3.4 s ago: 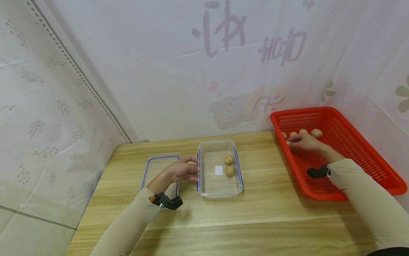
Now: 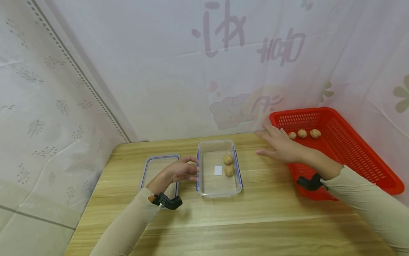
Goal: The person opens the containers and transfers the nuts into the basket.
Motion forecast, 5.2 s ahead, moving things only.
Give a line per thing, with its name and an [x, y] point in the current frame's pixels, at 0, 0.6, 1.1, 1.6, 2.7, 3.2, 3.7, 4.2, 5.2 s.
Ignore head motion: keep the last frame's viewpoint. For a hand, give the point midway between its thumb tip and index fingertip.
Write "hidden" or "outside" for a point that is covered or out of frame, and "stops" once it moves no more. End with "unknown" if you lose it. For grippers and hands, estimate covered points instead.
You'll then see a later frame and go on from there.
tan walnut: [229, 171] [229, 171] [229, 171] hidden hidden hidden hidden [215, 171] [213, 160]
right hand: [251, 143] [234, 151] [217, 160] [209, 166] [219, 167] [216, 169] [211, 173] [210, 174] [205, 162]

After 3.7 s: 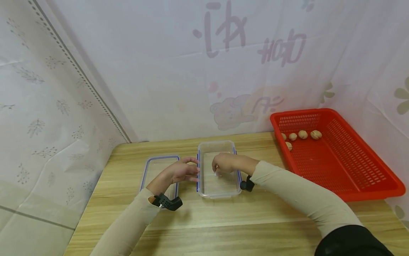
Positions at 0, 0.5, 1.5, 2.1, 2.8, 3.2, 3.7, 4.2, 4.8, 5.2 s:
tan walnut: hidden [215, 172] [213, 161] [221, 151] [244, 138] [262, 133] [283, 129] [294, 130] [299, 136] [298, 142]
right hand: [211, 174] [210, 175] [206, 163] [213, 153] [236, 139] [254, 133] [276, 128] [288, 129] [292, 136] [293, 141]

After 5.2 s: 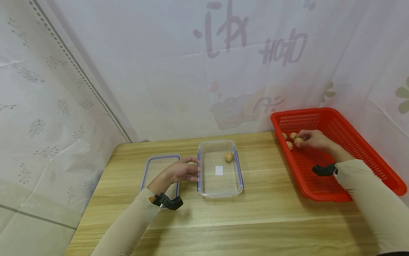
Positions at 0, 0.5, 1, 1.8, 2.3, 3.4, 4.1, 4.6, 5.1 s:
right hand: [293, 142] [293, 144] [292, 144] [293, 142] [297, 132] [281, 134] [255, 139] [233, 145] [217, 149]

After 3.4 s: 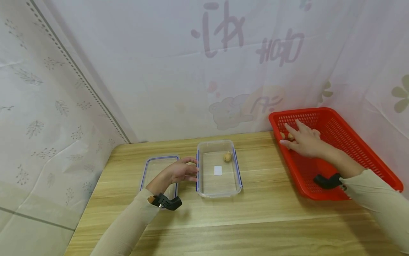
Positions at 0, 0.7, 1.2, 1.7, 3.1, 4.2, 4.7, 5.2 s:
tan walnut: [228, 157] [228, 157] [228, 157] hidden hidden [213, 160] [212, 159] [211, 156]
right hand: [279, 133] [253, 139] [231, 145] [215, 148] [211, 158] [207, 160] [206, 159] [205, 156]

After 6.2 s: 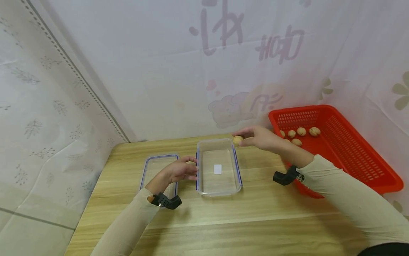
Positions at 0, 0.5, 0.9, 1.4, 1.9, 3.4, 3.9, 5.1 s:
tan walnut: [238, 140] [259, 135] [277, 133] [296, 130] [307, 131] [306, 144] stops
left hand: [193, 167] [193, 167] [193, 167] [193, 167] [193, 167] [193, 167] [193, 168] [185, 155]
right hand: [231, 140] [253, 135] [271, 133] [290, 128] [301, 129] [300, 143] [301, 143] [301, 125]

